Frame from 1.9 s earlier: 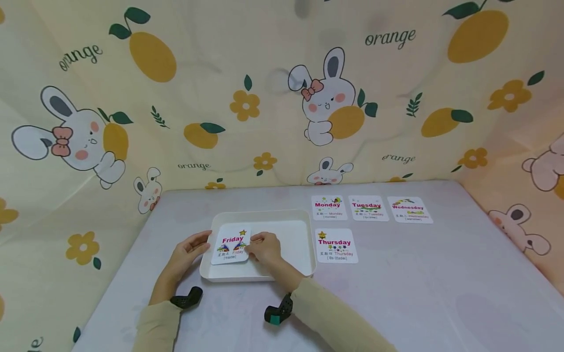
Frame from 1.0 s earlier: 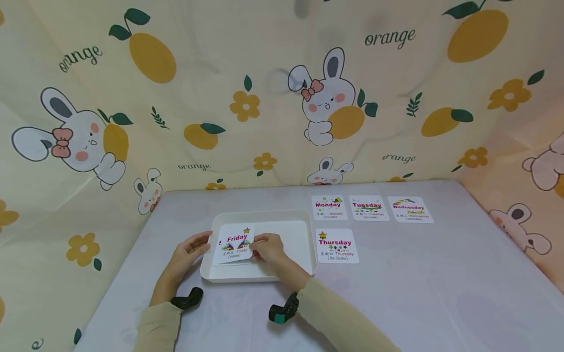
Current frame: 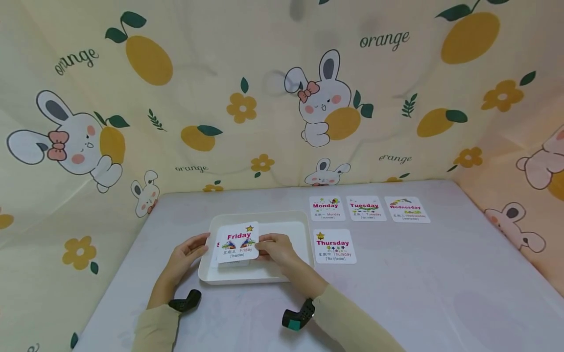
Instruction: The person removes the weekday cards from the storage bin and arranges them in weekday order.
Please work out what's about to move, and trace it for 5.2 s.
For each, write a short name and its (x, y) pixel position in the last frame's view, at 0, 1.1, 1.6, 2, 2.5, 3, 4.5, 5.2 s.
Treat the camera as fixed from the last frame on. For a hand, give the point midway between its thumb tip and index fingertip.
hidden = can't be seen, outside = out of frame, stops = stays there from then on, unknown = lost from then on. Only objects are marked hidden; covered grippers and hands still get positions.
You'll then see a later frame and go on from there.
Friday flashcard: (239, 242) (253, 243) (260, 244) (269, 245) (282, 240) (298, 238) (342, 235) (358, 237)
right hand: (261, 243) (277, 243) (286, 245) (294, 244) (307, 240) (323, 238) (364, 238) (381, 239)

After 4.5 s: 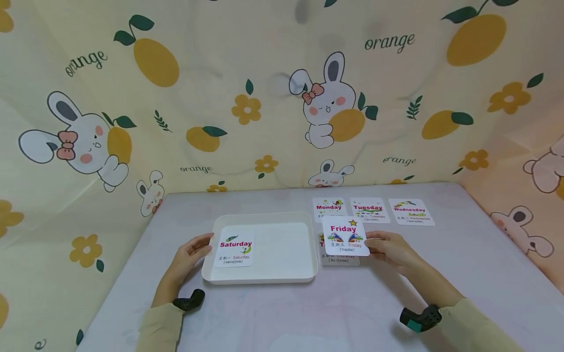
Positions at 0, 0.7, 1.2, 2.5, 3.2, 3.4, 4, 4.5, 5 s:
Friday flashcard: (345, 237) (361, 238) (375, 240) (383, 246) stops
right hand: (368, 240) (384, 241) (398, 243) (407, 249) (410, 254) (409, 253) (384, 254) (370, 257) (354, 255)

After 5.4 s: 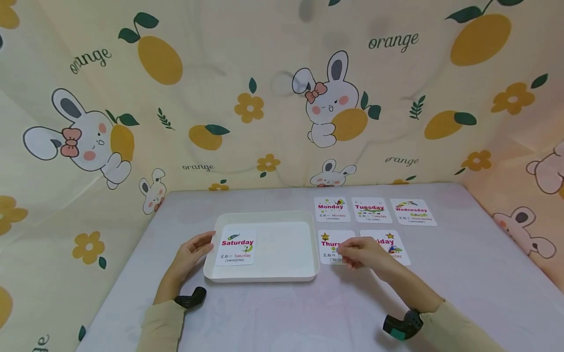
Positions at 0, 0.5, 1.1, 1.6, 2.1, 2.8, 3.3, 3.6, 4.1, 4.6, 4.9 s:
right hand: (341, 251) (322, 254) (301, 254) (287, 247) (275, 247) (263, 247) (262, 246) (261, 246) stops

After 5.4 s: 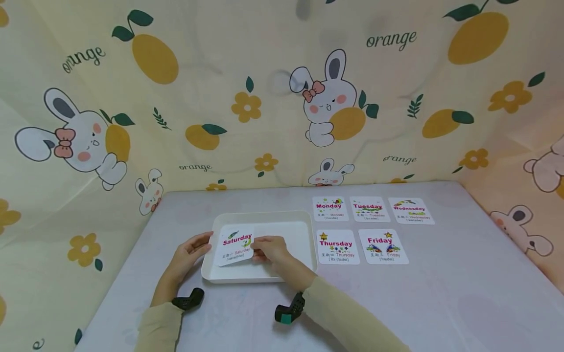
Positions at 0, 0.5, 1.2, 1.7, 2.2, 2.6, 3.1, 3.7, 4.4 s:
Saturday flashcard: (236, 244) (237, 241) (246, 235) (254, 232) (268, 237) (281, 238) (298, 236) (317, 236) (346, 235)
right hand: (256, 244) (259, 243) (268, 238) (278, 235) (293, 236) (305, 237) (321, 235) (339, 235) (367, 238)

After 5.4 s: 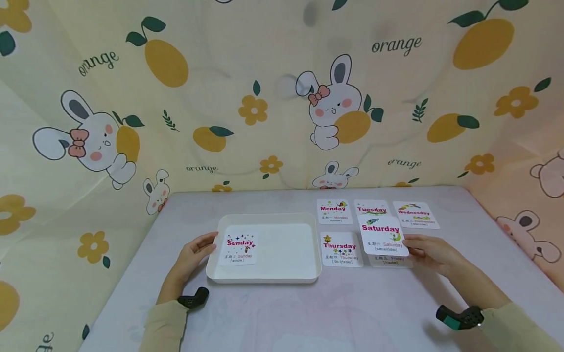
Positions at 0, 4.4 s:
Saturday flashcard: (383, 236) (433, 250)

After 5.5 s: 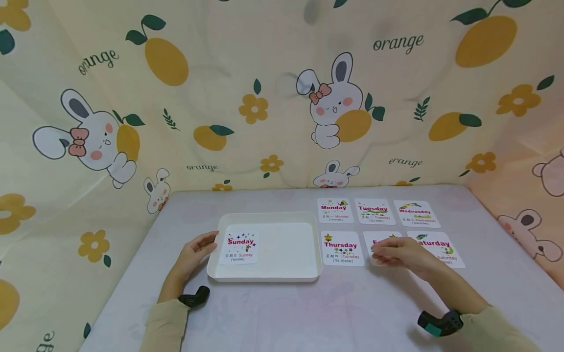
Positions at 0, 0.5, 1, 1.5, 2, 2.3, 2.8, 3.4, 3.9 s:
right hand: (377, 251) (358, 251) (335, 249) (313, 249) (297, 246) (289, 247) (278, 247) (272, 240) (267, 236)

